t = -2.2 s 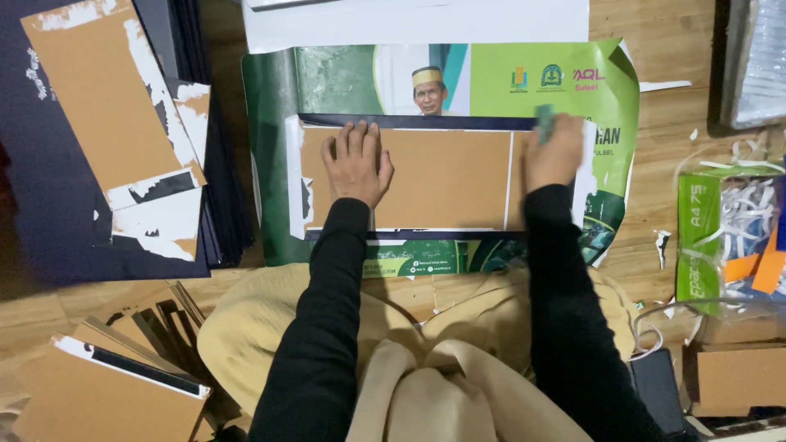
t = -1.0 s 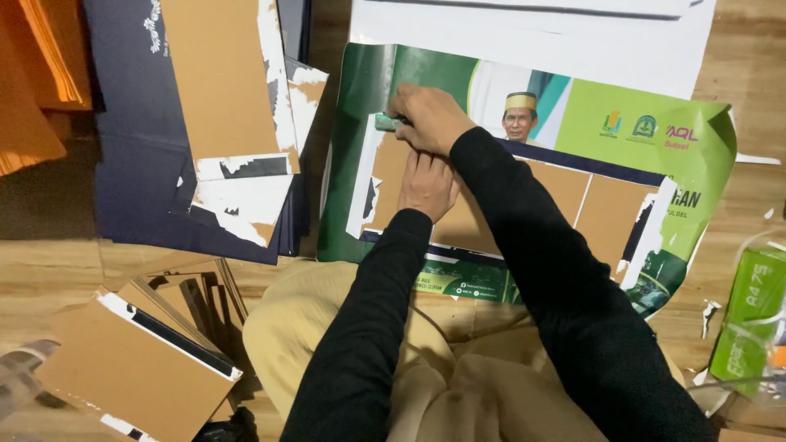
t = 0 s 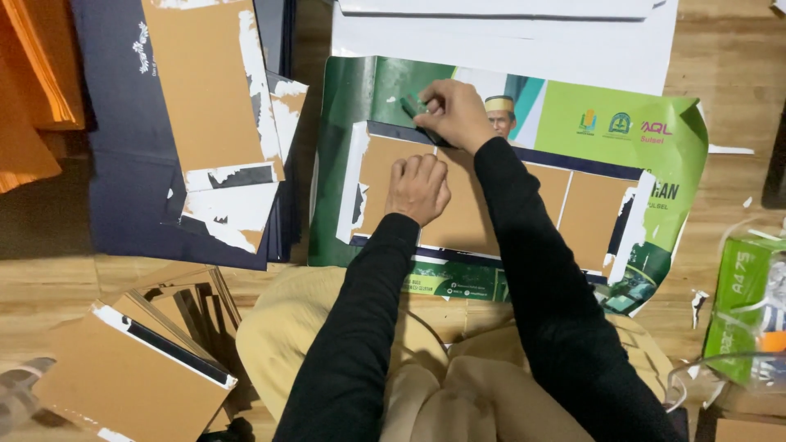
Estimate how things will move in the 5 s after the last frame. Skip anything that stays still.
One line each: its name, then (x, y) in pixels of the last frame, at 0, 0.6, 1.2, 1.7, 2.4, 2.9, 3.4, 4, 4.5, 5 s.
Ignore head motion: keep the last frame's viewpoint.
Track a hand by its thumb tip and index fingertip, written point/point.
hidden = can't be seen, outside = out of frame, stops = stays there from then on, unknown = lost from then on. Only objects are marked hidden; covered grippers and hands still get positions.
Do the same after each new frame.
navy-covered three-panel cardboard cover: (494, 205) (497, 206) (496, 208) (502, 206) (503, 206) (496, 206) (501, 209) (497, 207) (523, 211) (493, 176)
small green lighter: (414, 109) (519, 145) (488, 138) (645, 176) (651, 185) (475, 139) (644, 185) (738, 264) (738, 271) (738, 271)
left hand: (444, 179)/(439, 175) (406, 147)/(386, 115) (415, 146)/(394, 115) (417, 144)/(399, 112) (423, 145)/(412, 113) (428, 165)/(431, 141) (434, 157)/(436, 144) (455, 185)/(446, 133) (499, 149)/(500, 122) unknown
right hand: (416, 122)/(424, 103) (510, 161)/(525, 146) (487, 149)/(495, 134) (628, 184)/(651, 181) (647, 195)/(660, 192) (472, 152)/(481, 130) (633, 194)/(657, 187) (688, 262)/(709, 265) (685, 244)/(705, 227) (606, 246)/(630, 228)

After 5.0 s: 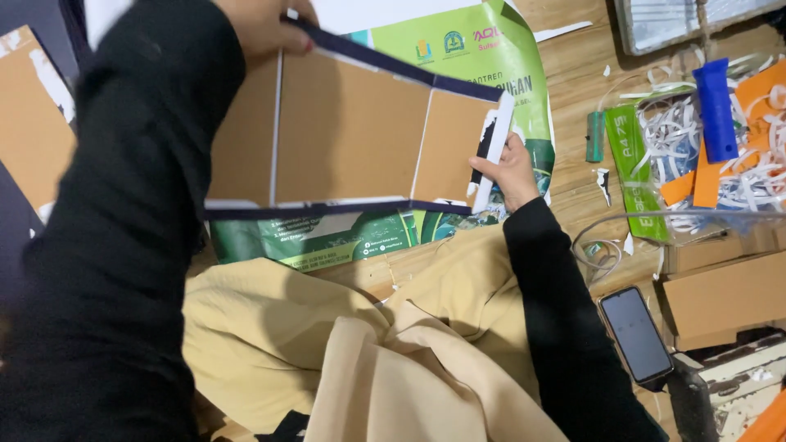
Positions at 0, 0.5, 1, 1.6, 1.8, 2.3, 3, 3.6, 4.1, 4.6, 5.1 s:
navy-covered three-panel cardboard cover: (348, 133) (351, 164) (344, 169) (340, 172) (338, 173) (341, 171) (343, 173) (343, 176) stops
small green lighter: (594, 136) (594, 136) (594, 136) (591, 135) (591, 134) (471, 117) (456, 82) (477, 182) (498, 171) (448, 94) (473, 188)
right hand: (472, 159)/(490, 136) (466, 144)/(484, 106) (466, 164)/(489, 143) (581, 144)/(601, 133) (595, 141)/(600, 136) (477, 128)/(483, 102) (463, 98)/(461, 82) (486, 196)/(491, 188) (495, 190)/(499, 169) (456, 108)/(455, 96) (479, 199)/(478, 186)

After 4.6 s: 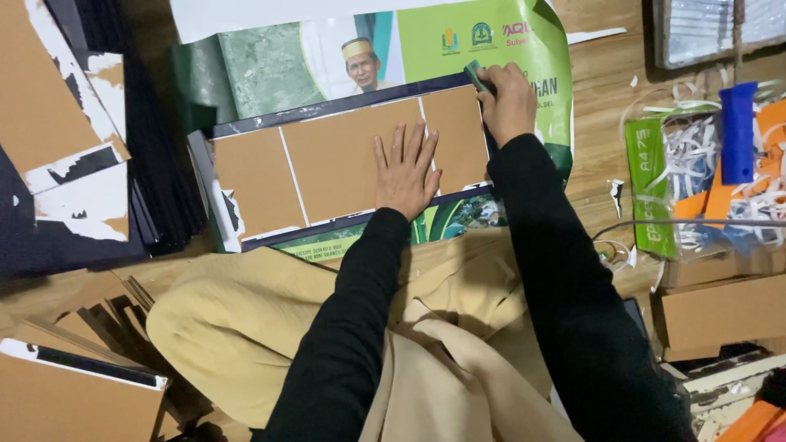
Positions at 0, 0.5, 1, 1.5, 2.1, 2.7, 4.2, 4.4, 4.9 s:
navy-covered three-panel cardboard cover: (360, 161) (358, 160) (360, 156) (360, 157) (364, 156) (453, 2) (335, 131) stops
small green lighter: (478, 77) (491, 179) (479, 67) (503, 196) (605, 174) (601, 168) (601, 168) (613, 154) (578, 119)
left hand: (439, 169)/(435, 130) (439, 169)/(436, 130) (440, 166)/(437, 126) (432, 164)/(419, 114) (332, 150)/(302, 94) (383, 45)/(360, 49) (454, 152)/(484, 115) (453, 152)/(479, 122) (468, 177)/(473, 126)
right hand: (483, 94)/(484, 80) (495, 191)/(496, 177) (484, 87)/(487, 66) (508, 206)/(510, 188) (602, 166)/(625, 172) (548, 171)/(542, 157) (497, 142)/(496, 128) (605, 144)/(632, 142) (569, 127)/(588, 109)

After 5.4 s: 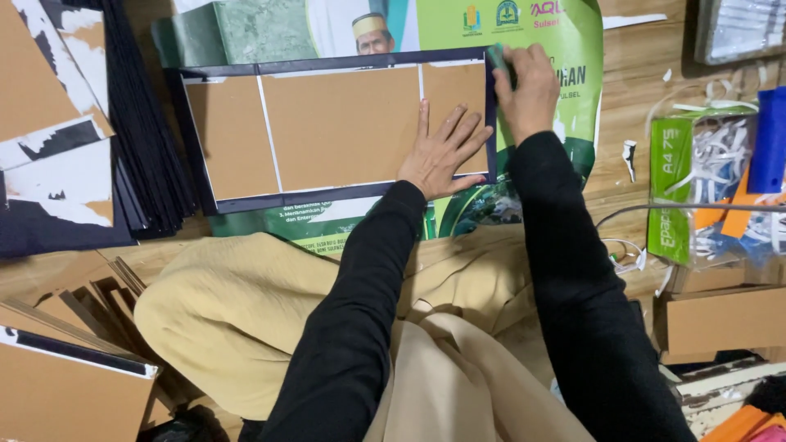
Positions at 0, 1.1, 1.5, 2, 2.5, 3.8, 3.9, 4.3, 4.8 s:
navy-covered three-panel cardboard cover: (344, 126) (344, 137) (347, 136) (349, 135) (345, 147) (391, 174) (421, 145) (420, 144) (468, 109)
small green lighter: (497, 61) (496, 176) (498, 196) (499, 62) (496, 194) (587, 198) (595, 200) (589, 203) (585, 200)
bunch of torn cardboard pieces: (44, 98) (44, 98) (44, 98) (44, 98) (44, 98) (44, 98) (44, 98) outside outside
left hand: (486, 182)/(493, 129) (470, 161)/(497, 134) (471, 162)/(493, 134) (469, 161)/(477, 112) (469, 165)/(472, 112) (257, 191)/(224, 167) (199, 149)/(107, 113) (68, 95)/outside outside
right hand: (499, 73)/(505, 61) (493, 187)/(499, 171) (494, 201)/(500, 185) (498, 71)/(506, 68) (494, 205)/(500, 190) (544, 167)/(554, 158) (564, 173)/(567, 164) (548, 180)/(567, 173) (613, 127)/(630, 124)

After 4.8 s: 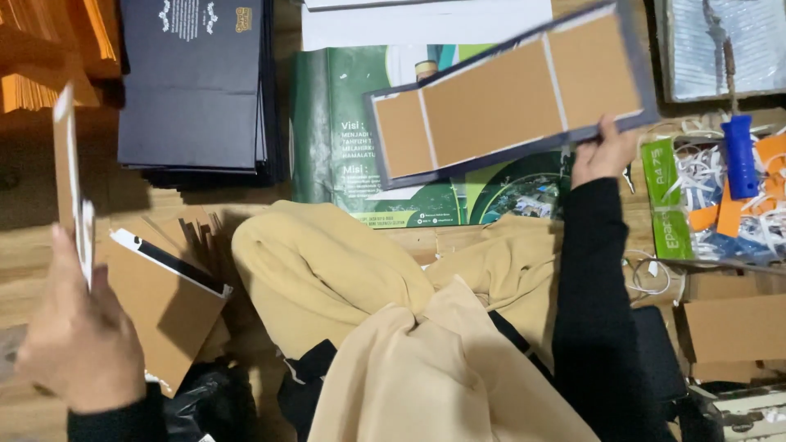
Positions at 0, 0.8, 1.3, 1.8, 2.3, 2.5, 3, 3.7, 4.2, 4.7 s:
navy-covered three-panel cardboard cover: (494, 102) (435, 135) (447, 103) outside (205, 42) (191, 35) (184, 33) stops
bunch of torn cardboard pieces: (74, 203) (135, 321) (135, 321) (135, 321) (135, 321) (135, 321) (135, 321) (135, 321) hidden hidden
paint roller with blue handle: (739, 151) (739, 151) (739, 151) hidden hidden hidden (746, 133) (731, 111) (709, 70) (709, 70)
left hand: (97, 258)/(56, 231) (357, 212)/(314, 207) (364, 170)/(366, 153) unknown
right hand: (600, 118)/(612, 116) (421, 230)/(407, 212) (483, 126)/(534, 71) outside (252, 70)/(262, 64) (311, 81)/(311, 67) (688, 119)/(732, 86) (678, 110)/(713, 85) outside unknown

